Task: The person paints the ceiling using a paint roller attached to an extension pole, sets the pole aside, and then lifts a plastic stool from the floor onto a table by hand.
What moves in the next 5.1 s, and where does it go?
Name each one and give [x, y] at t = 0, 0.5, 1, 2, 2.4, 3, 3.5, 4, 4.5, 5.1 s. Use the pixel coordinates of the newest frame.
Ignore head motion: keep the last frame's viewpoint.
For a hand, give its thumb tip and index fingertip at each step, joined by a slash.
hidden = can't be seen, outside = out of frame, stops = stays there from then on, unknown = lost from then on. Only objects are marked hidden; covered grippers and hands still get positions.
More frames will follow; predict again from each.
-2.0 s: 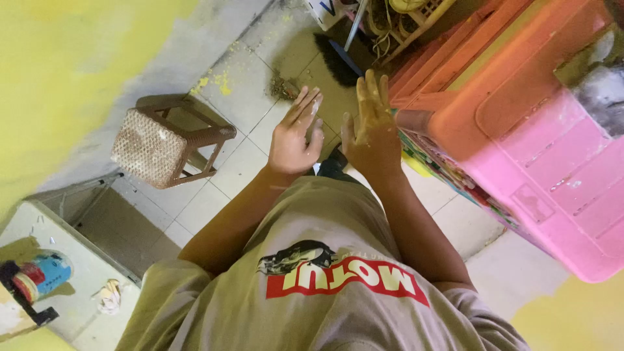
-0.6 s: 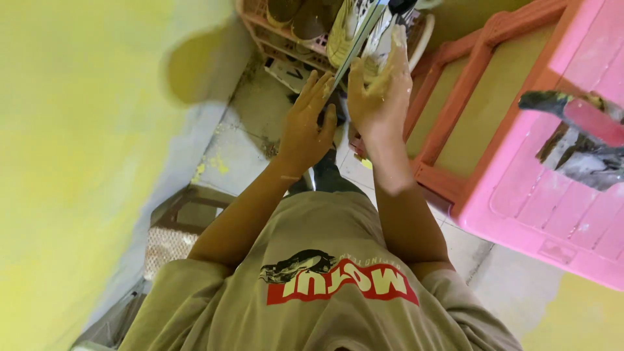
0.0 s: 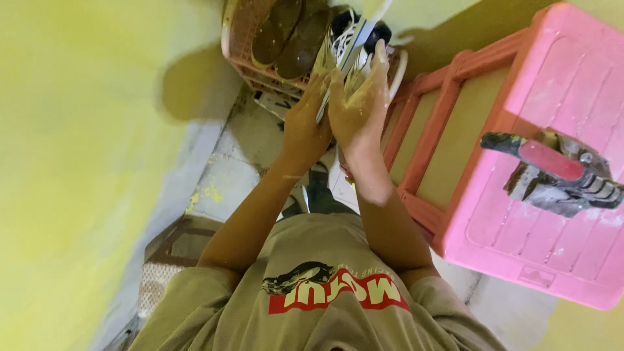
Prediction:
broom with black bristles and white-blue handle: [343, 68] [333, 63] [270, 41] [234, 56] [228, 76] [229, 110] [227, 66] outside outside [255, 68]
left hand: [330, 105]/[326, 73] [332, 110]/[330, 78] [282, 6]/outside [231, 95]/[216, 83] [217, 131]/[206, 116] [216, 157]/[205, 140] [216, 107]/[206, 89] [214, 46]/[198, 27] [214, 36]/[199, 17] [281, 96]/[268, 77]
right hand: [343, 72]/[379, 42] [346, 43]/[372, 27] [266, 14]/outside [240, 68]/[249, 48] [227, 106]/[235, 88] [231, 134]/[238, 113] [223, 79]/[230, 57] outside outside [233, 56]/[238, 56]

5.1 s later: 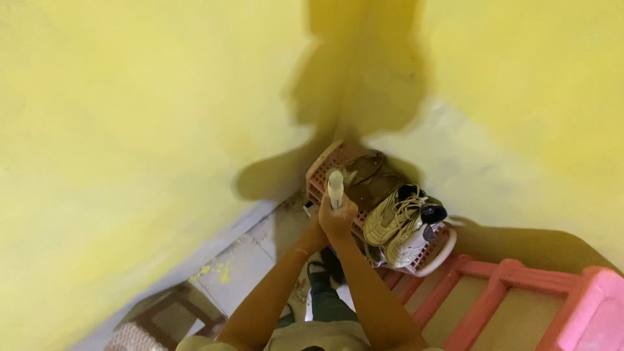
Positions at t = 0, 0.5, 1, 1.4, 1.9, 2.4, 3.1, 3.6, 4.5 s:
broom with black bristles and white-blue handle: [335, 203] [322, 269] [321, 349] outside outside outside outside outside outside
left hand: [342, 226]/[337, 208] [331, 277]/[329, 262] [331, 341]/[330, 329] outside/[332, 350] outside outside outside outside outside
right hand: [327, 192]/[329, 192] [309, 261]/[311, 263] outside outside outside outside outside outside outside

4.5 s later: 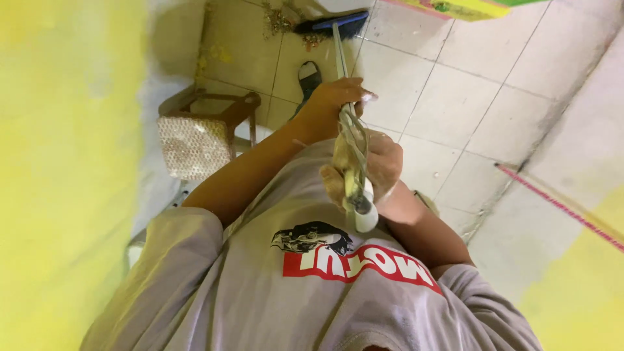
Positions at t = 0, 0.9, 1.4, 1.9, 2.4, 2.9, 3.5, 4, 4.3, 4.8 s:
broom with black bristles and white-blue handle: [347, 107] [419, 180] [440, 181] [497, 158] [488, 143] [488, 146] [448, 116] [453, 111] [429, 75] [424, 96]
left hand: [360, 109]/[372, 96] [428, 154]/[439, 141] [441, 164]/[433, 160] [478, 147]/[477, 146] [469, 132]/[455, 127] [454, 134]/[440, 131] [418, 110]/[407, 107] [417, 114]/[409, 111] [416, 69]/[405, 71] [401, 88]/[384, 89]
right hand: [328, 163]/[341, 168] [419, 257]/[421, 234] [447, 251]/[451, 255] [502, 225]/[501, 222] [551, 186]/[518, 198] [587, 251]/[548, 257] [549, 167]/[517, 185] [539, 207]/[515, 223] [463, 113]/[456, 139] [495, 150]/[484, 171]

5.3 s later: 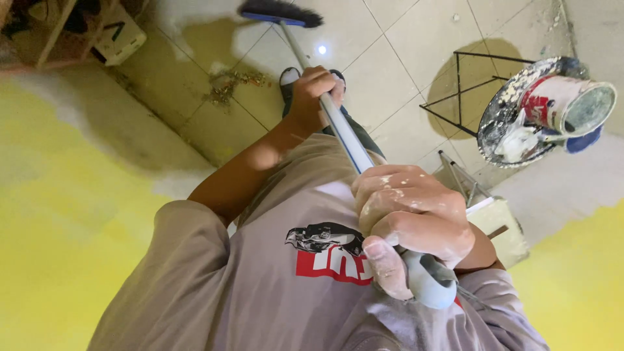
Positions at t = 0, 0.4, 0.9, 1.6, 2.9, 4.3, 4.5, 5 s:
broom with black bristles and white-blue handle: [333, 117] [351, 98] [385, 81] [447, 62] [494, 4] outside outside outside
left hand: [341, 88]/[333, 96] [361, 80]/[351, 84] [379, 64]/[369, 69] [417, 49]/[407, 53] [453, 17]/[437, 18] outside outside outside
right hand: [362, 236]/[378, 243] [353, 174]/[361, 188] [420, 130]/[421, 151] [525, 99]/[523, 119] [599, 8]/[590, 34] outside outside outside

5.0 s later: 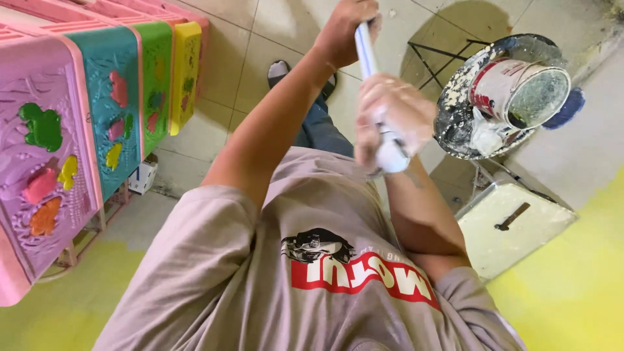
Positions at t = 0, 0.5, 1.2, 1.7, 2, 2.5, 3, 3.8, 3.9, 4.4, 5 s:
broom with black bristles and white-blue handle: [365, 49] [310, 120] [211, 77] [197, 76] [255, 114] [315, 135] [297, 108] [276, 234] [284, 238] [300, 201] [237, 239]
left hand: [376, 29]/[367, 28] [326, 90]/[315, 94] unknown
right hand: [362, 117]/[366, 121] [315, 207]/[327, 209] [237, 162]/[246, 161] [231, 158]/[241, 151] [256, 215]/[269, 210] [345, 268]/[356, 258] [301, 180]/[314, 180] outside/[303, 345] outside [286, 294]/[296, 288] [239, 315]/[247, 316]

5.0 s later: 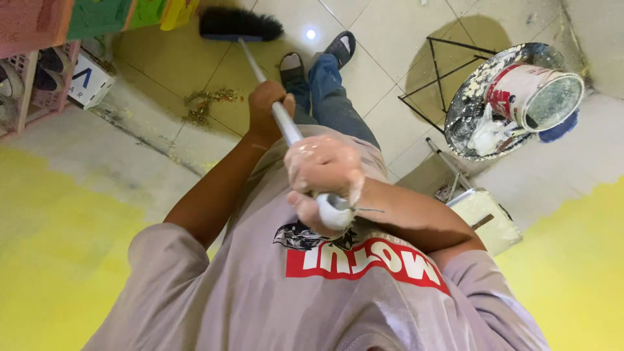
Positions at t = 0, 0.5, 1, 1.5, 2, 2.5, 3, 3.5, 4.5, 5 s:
broom with black bristles and white-blue handle: [283, 119] [302, 134] [370, 84] [292, 111] [364, 98] [339, 15] [309, 77] [328, 74] [258, 131] [326, 105]
left hand: [294, 95]/[283, 103] [307, 108]/[294, 117] [382, 60]/[365, 65] [301, 91]/[292, 98] [378, 69]/[361, 80] [337, 21]/[323, 30] [317, 62]/[310, 70] [343, 51]/[329, 57] [267, 114]/[255, 124] [325, 83]/[311, 95]
right hand: [302, 190]/[315, 193] [351, 220]/[365, 227] [382, 175]/[389, 183] [335, 151]/[344, 150] [467, 236]/[485, 236] [415, 10]/[415, 30] [398, 86]/[408, 105] [339, 146]/[355, 157] [271, 185]/[287, 185] [403, 206]/[432, 205]

